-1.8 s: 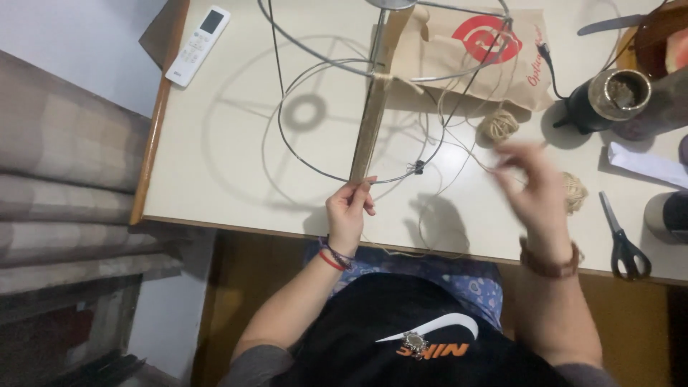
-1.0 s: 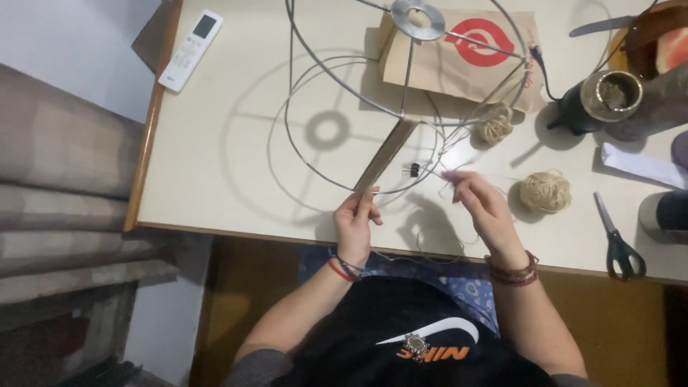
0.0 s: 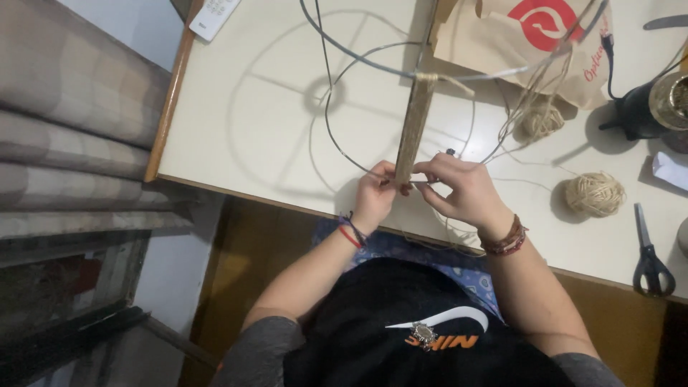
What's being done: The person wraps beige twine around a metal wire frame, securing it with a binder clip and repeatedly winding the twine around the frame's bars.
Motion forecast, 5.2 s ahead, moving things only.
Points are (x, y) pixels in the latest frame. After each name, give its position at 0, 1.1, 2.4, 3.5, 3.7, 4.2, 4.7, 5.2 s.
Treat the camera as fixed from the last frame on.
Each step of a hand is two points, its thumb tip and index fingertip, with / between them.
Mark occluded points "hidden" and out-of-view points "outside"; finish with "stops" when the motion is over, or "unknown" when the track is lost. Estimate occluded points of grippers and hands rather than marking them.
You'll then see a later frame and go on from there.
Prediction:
metal wire lampshade frame: (425, 59) (445, 64) (443, 70) (446, 55) (441, 55) (440, 59) (448, 59) (440, 56)
left hand: (407, 174)/(406, 176) (463, 106)/(472, 84) (472, 118)/(452, 123) (396, 205)/(410, 208) (405, 185)/(404, 177) (408, 179)/(414, 176) (405, 176)/(408, 175) (405, 176)/(408, 177)
right hand: (421, 185)/(413, 175) (464, 118)/(455, 98) (473, 121)/(480, 131) (481, 97)/(495, 106) (472, 103)/(488, 109) (492, 98)/(472, 111) (531, 156)/(551, 134) (451, 162)/(450, 142)

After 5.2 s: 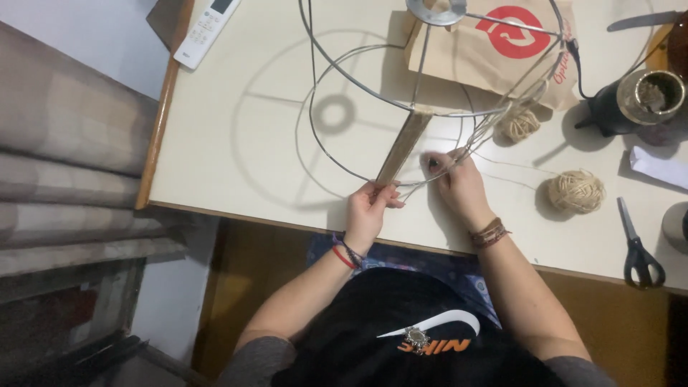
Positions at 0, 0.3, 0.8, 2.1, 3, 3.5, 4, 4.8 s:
metal wire lampshade frame: (414, 70) (412, 70) (412, 77) (396, 69) (399, 84) (405, 87) (402, 87) (392, 81)
black binder clip: (433, 163) (450, 187) (462, 143) (397, 158) stops
large ball of beige twine: (576, 192) (576, 192) hidden (466, 176) (423, 148) (424, 119) (517, 120) (486, 203)
left hand: (391, 187)/(393, 187) (390, 187)/(392, 187) (388, 190)/(396, 188) (384, 183)/(388, 185) (375, 187)/(378, 186) (393, 152)/(385, 134) (494, 163)/(516, 96) (423, 208)/(428, 179)
right hand: (435, 169)/(432, 151) (451, 198)/(452, 193) (478, 144)/(482, 144) (456, 194)/(496, 149) (437, 159)/(432, 137) (408, 148)/(433, 88) (459, 173)/(450, 163) (472, 217)/(497, 176)

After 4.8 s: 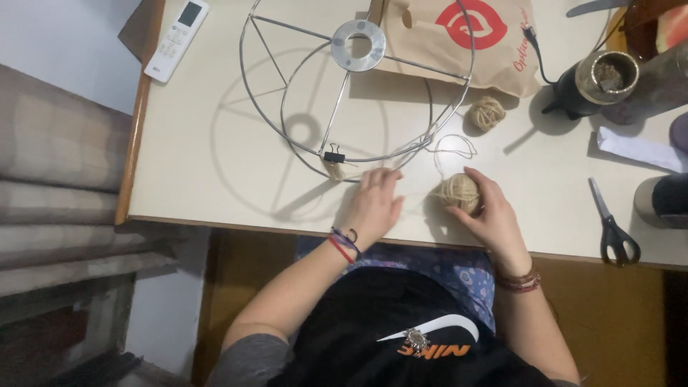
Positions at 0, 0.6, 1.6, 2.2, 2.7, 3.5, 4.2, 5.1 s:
metal wire lampshade frame: (357, 81) (349, 70) (364, 81) (362, 90) (362, 90) (362, 90) (353, 69) (372, 85)
large ball of beige twine: (458, 193) (468, 182) (384, 124) (403, 115) (495, 199) (451, 194) (433, 169) (342, 88)
left hand: (399, 204)/(401, 174) (393, 193)/(396, 164) (397, 204)/(395, 181) (408, 169)/(397, 136) (470, 213)/(496, 166) (427, 220)/(436, 168) (388, 179)/(396, 171) (381, 195)/(392, 185)
right hand: (445, 208)/(467, 167) (452, 192)/(481, 166) (376, 148)/(382, 104) (396, 153)/(407, 86) (463, 151)/(446, 138) (435, 217)/(445, 169) (425, 185)/(455, 142) (358, 89)/(361, 62)

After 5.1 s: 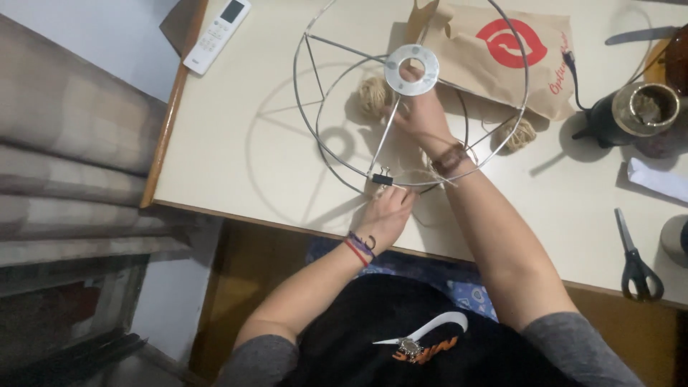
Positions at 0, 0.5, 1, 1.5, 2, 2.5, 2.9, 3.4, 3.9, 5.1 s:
metal wire lampshade frame: (403, 97) (407, 108) (407, 108) (407, 108) (407, 108) (407, 108) (407, 108) (407, 118) (380, 82) (381, 83)
large ball of beige twine: (375, 97) (420, 134) (519, 197) (533, 247) (527, 229) (529, 238) (476, 247) (472, 239) (493, 208) (451, 206)
left hand: (401, 206)/(414, 197) (418, 173)/(420, 143) (514, 235)/(520, 156) (486, 253)/(493, 218) (445, 254)/(445, 236) (475, 221)/(486, 233) (432, 242)/(437, 234) (468, 195)/(483, 200) (435, 154)/(452, 158) (438, 219)/(428, 196)
right hand: (390, 100)/(396, 74) (409, 169)/(428, 99) (518, 207)/(515, 181) (564, 264)/(522, 203) (557, 230)/(523, 198) (558, 244)/(513, 209) (489, 256)/(454, 223) (462, 237)/(452, 214) (476, 210)/(495, 189) (466, 225)/(472, 209)

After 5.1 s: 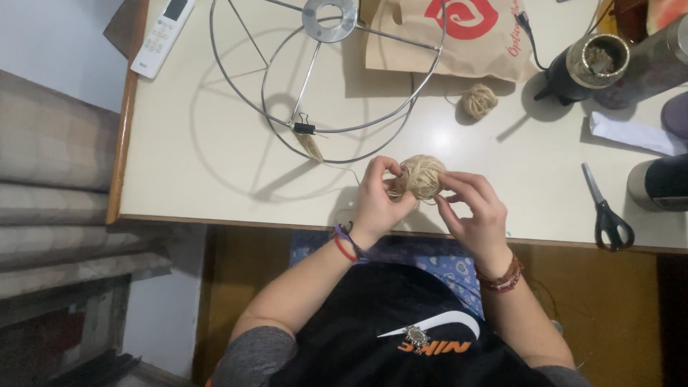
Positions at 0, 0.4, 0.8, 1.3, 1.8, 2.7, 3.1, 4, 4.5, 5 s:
black binder clip: (304, 127) (304, 127) (304, 127) (304, 127) (304, 127) (304, 127) (304, 127) (304, 127) (314, 122) (441, 151)
large ball of beige twine: (421, 177) (419, 178) (432, 182) (440, 187) (491, 158) (472, 171) (509, 164) (529, 128) stops
left hand: (411, 192)/(397, 170) (397, 185)/(395, 168) (409, 188)/(406, 180) (414, 187)/(413, 189) (386, 167)/(391, 175) (464, 216)/(452, 172) (392, 155)/(397, 187) (304, 161)/(317, 155) (315, 154)/(324, 152) (317, 167)/(324, 164)
right hand: (437, 194)/(440, 176) (432, 197)/(432, 187) (449, 188)/(442, 185) (469, 191)/(462, 189) (507, 174)/(509, 173) (487, 180)/(491, 174) (529, 174)/(524, 166) (405, 143)/(401, 136) (320, 123)/(328, 111) (443, 145)/(455, 137)

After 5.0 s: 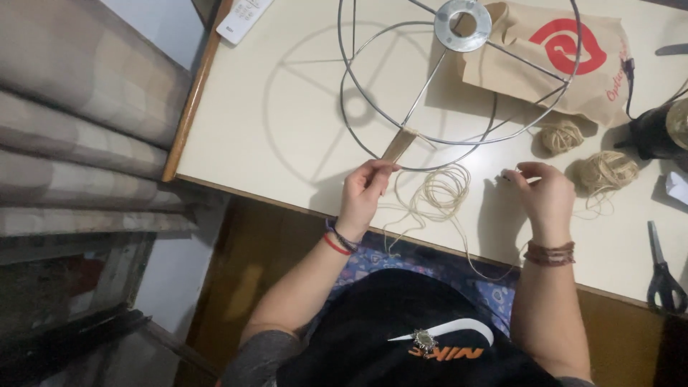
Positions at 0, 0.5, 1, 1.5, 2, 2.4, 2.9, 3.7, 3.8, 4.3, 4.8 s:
metal wire lampshade frame: (443, 65) (442, 63) (442, 52) (455, 57) (455, 66) (464, 70) (468, 77) (479, 73) (481, 71) (468, 71) (456, 75)
left hand: (388, 169)/(395, 168) (407, 174)/(416, 174) (397, 182)/(404, 184) (408, 177)/(407, 174) (413, 159)/(420, 159) (451, 161)/(438, 155) (466, 85)/(501, 67) (512, 86)/(489, 87) (512, 87)/(490, 87) (452, 237)/(440, 233) (418, 200)/(417, 191)
right hand: (510, 172)/(522, 167) (408, 174)/(409, 162) (408, 173)/(413, 169) (432, 180)/(433, 168) (433, 191)/(418, 179) (438, 184)/(423, 178) (473, 137)/(466, 126) (529, 116)/(541, 110) (548, 109)/(569, 95) (536, 96)/(528, 86) (509, 102)/(507, 104)

